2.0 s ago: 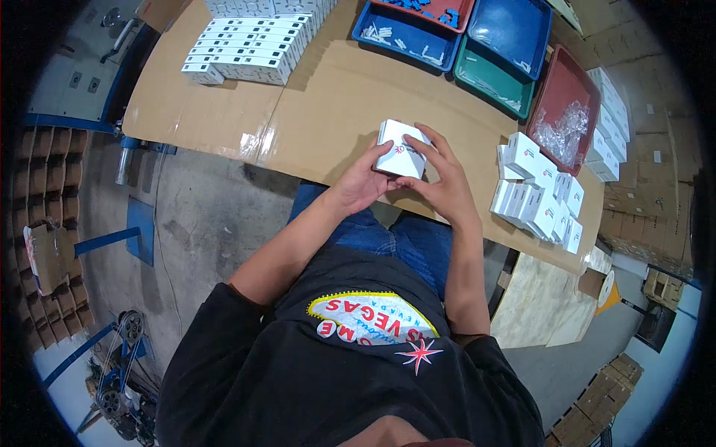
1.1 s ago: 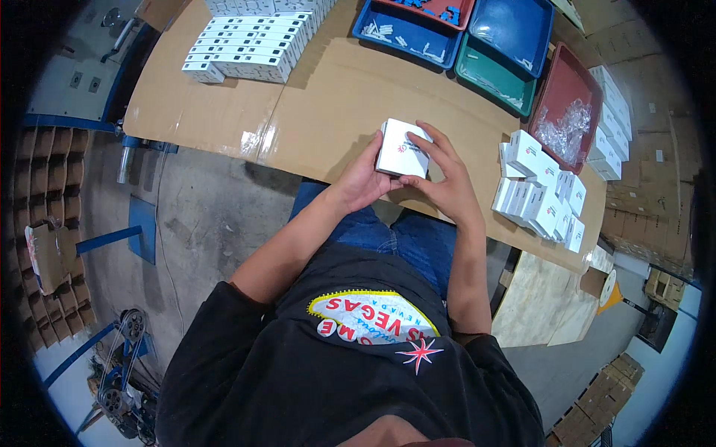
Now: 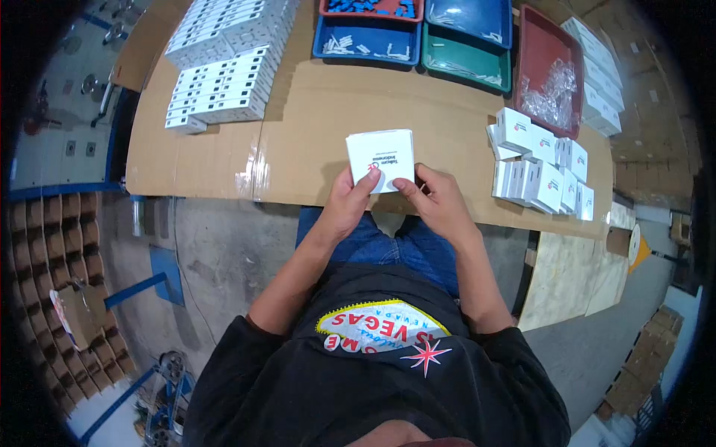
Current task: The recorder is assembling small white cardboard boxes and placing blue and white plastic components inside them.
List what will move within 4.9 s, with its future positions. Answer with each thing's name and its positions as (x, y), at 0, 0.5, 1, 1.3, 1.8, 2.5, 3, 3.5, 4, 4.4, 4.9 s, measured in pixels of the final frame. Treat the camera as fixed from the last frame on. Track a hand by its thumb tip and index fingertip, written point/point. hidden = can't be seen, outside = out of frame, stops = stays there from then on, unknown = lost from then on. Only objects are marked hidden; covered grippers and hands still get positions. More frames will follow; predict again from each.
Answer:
white square plastic box base: (380, 159) (381, 162) (387, 181) (388, 183) (385, 182) (380, 181) (358, 153) (359, 152) (363, 153) (361, 150) (360, 148)
white square lid with logo: (380, 163) (385, 176) (396, 191) (398, 190) (399, 189) (401, 183) (424, 151) stops
small blue plastic connector: hidden hidden hidden hidden hidden hidden hidden hidden (385, 4) (428, 60) (466, 142)
left hand: (374, 170)/(384, 159) (377, 186)/(379, 162) (347, 176)/(394, 151) (348, 175)/(397, 153) unknown
right hand: (394, 186)/(405, 182) (397, 193)/(419, 153) (396, 222)/(404, 161) (397, 222)/(407, 160) (399, 221)/(409, 156) (400, 216)/(414, 147) (421, 172)/(438, 133) (399, 11)/(398, 5) (388, 6)/(392, 1) (425, 60)/(421, 48) (468, 152)/(473, 149)

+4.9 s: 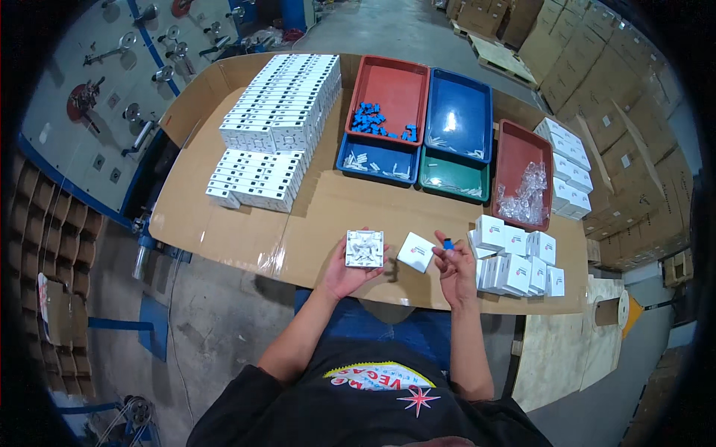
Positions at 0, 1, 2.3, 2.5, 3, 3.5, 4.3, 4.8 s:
white square plastic box base: (365, 248) (404, 294) (408, 291) (407, 291) (406, 290) (405, 293) (400, 290) (385, 276)
small blue plastic connector: (447, 244) (438, 274) (402, 275) (403, 275) (400, 274) (400, 274) (393, 270) (369, 261)
left hand: (346, 235)/(369, 227) (381, 272)/(412, 263) (387, 270)/(416, 268) (387, 271)/(416, 269) (385, 269)/(414, 268) (386, 270)/(416, 269) (382, 269)/(409, 267) (362, 258)/(391, 250)
right hand: (449, 251)/(453, 249) (431, 292)/(439, 255) (403, 288)/(406, 266) (403, 288)/(406, 266) (401, 288)/(402, 263) (401, 285)/(402, 265) (400, 276)/(398, 255) (415, 272)/(419, 240)

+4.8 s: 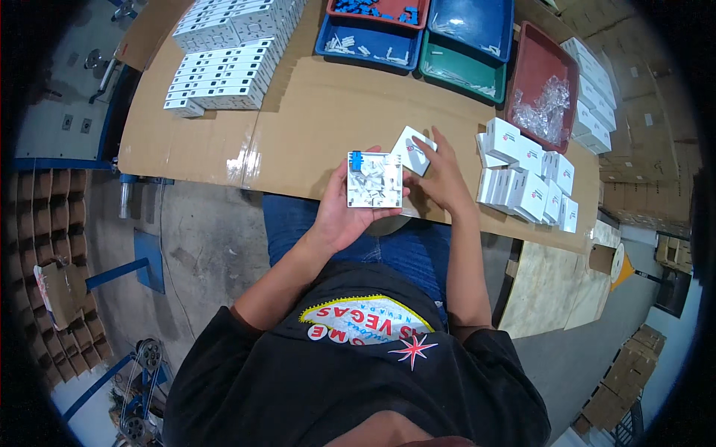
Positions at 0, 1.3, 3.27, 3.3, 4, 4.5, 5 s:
white square lid with logo: (414, 151) (455, 182) (390, 186) stops
small blue plastic connector: (356, 161) hidden (372, 162) (371, 162) hidden hidden hidden
right hand: (412, 176)/(419, 139) (501, 187)/(453, 141) (404, 220)/(390, 170) (404, 220)/(389, 171) (402, 220)/(387, 172) (400, 217)/(384, 172) (397, 214)/(395, 161)

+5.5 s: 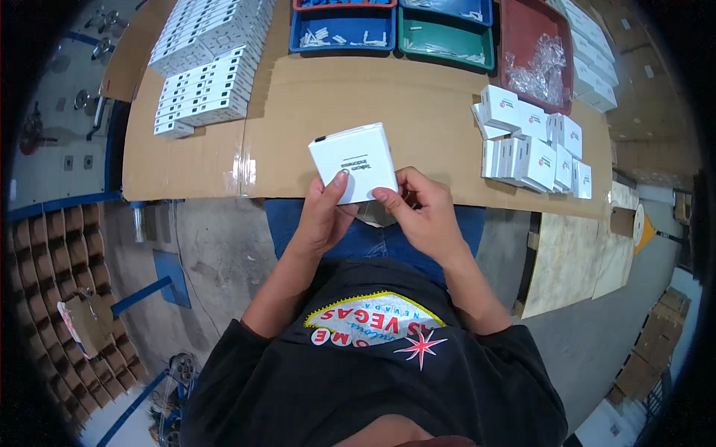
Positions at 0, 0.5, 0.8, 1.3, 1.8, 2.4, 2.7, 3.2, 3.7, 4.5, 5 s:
white square plastic box base: (351, 161) (370, 162) (383, 168) (382, 182) (379, 184) (377, 191) (378, 189) (371, 180) (371, 164) (374, 150) (322, 129)
white square lid with logo: (354, 165) (372, 183) (387, 188) (390, 198) (390, 201) (389, 207) (390, 206) (385, 196) (381, 181) (394, 148) hidden
small blue plastic connector: hidden (338, 162) (355, 176) (359, 190) (359, 193) (358, 199) (359, 197) (357, 182) (354, 163) hidden hidden
left hand: (340, 172)/(356, 157) (366, 190)/(366, 157) (371, 197)/(369, 159) (376, 207)/(377, 171) (376, 215)/(372, 175) (374, 215)/(371, 182) (374, 215)/(371, 180) (360, 207)/(357, 161) (357, 179)/(350, 149) (353, 180)/(362, 146) (288, 195)/(294, 189)
right hand: (373, 195)/(391, 197) (393, 183)/(405, 141) (400, 190)/(398, 152) (404, 197)/(401, 168) (404, 209)/(402, 173) (400, 212)/(402, 179) (400, 212)/(401, 179) (399, 205)/(405, 170) (396, 186)/(401, 159) (382, 164)/(386, 135) (351, 139)/(353, 127)

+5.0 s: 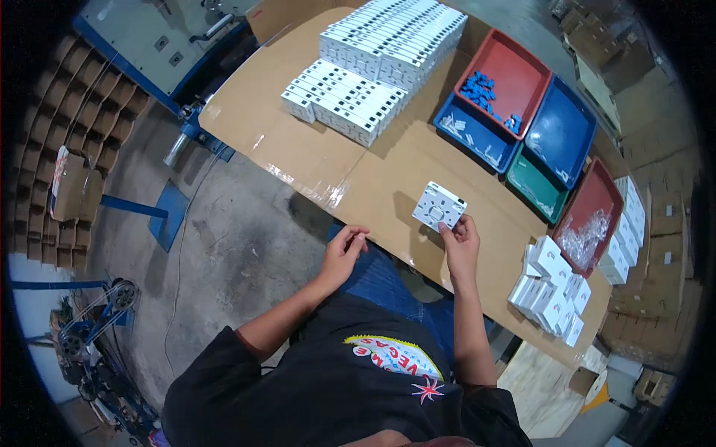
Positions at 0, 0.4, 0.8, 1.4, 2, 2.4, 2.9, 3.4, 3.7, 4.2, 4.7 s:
white square plastic box base: (439, 208) (394, 139) (332, 133) (324, 122) stops
closed white square box with logo: (546, 255) (546, 255) (546, 255) (546, 255) (546, 255) (546, 255) (546, 255) (546, 255) (541, 248) (537, 245) (496, 268)
left hand: (363, 234)/(370, 232) (359, 229)/(365, 230) (364, 229)/(366, 230) (360, 229)/(365, 229) (357, 228)/(360, 226) (356, 227)/(360, 229) (354, 229)/(357, 227) (412, 255)/(421, 241) (422, 273)/(440, 248) (423, 272)/(440, 251) (485, 272)/(491, 234)
right hand: (440, 224)/(445, 216) (407, 160)/(413, 149) (344, 150)/(354, 141) (338, 140)/(351, 135) (335, 134)/(346, 140) (338, 142)/(349, 149) (441, 218)/(446, 227) (514, 267)/(519, 266) (544, 258)/(552, 230) (537, 261)/(542, 225) (495, 296)/(515, 246)

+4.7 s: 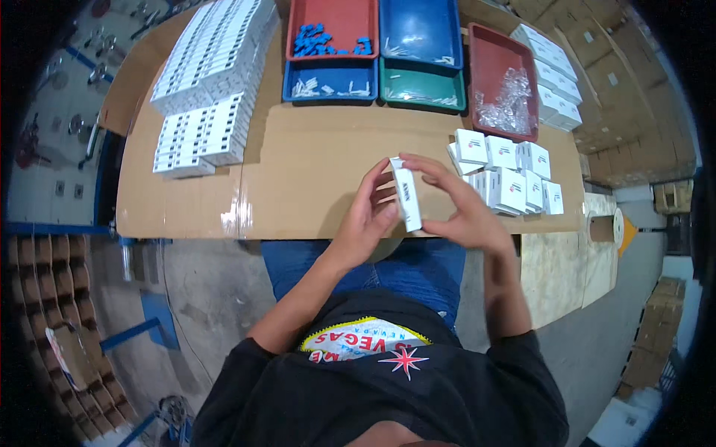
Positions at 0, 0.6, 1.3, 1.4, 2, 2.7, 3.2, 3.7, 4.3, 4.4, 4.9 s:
closed white square box with logo: (406, 194) (378, 197) (378, 204) (379, 209) (379, 211) (377, 218) (377, 215) (368, 229) (365, 254) stops
left hand: (397, 205)/(386, 164) (383, 224)/(369, 167) (355, 183)/(391, 187) (356, 184)/(389, 185) (367, 209)/(396, 201) (367, 219)/(397, 216) (391, 232)/(358, 178) (403, 273)/(340, 192) (396, 309)/(328, 206) (397, 309)/(330, 207) (407, 308)/(340, 203)
right hand: (424, 222)/(407, 162) (377, 241)/(386, 172) (371, 250)/(376, 181) (370, 248)/(369, 187) (378, 248)/(368, 196) (388, 248)/(368, 203) (418, 235)/(384, 169) (389, 265)/(355, 215) (399, 295)/(350, 249) (400, 292)/(350, 247) (406, 278)/(352, 243)

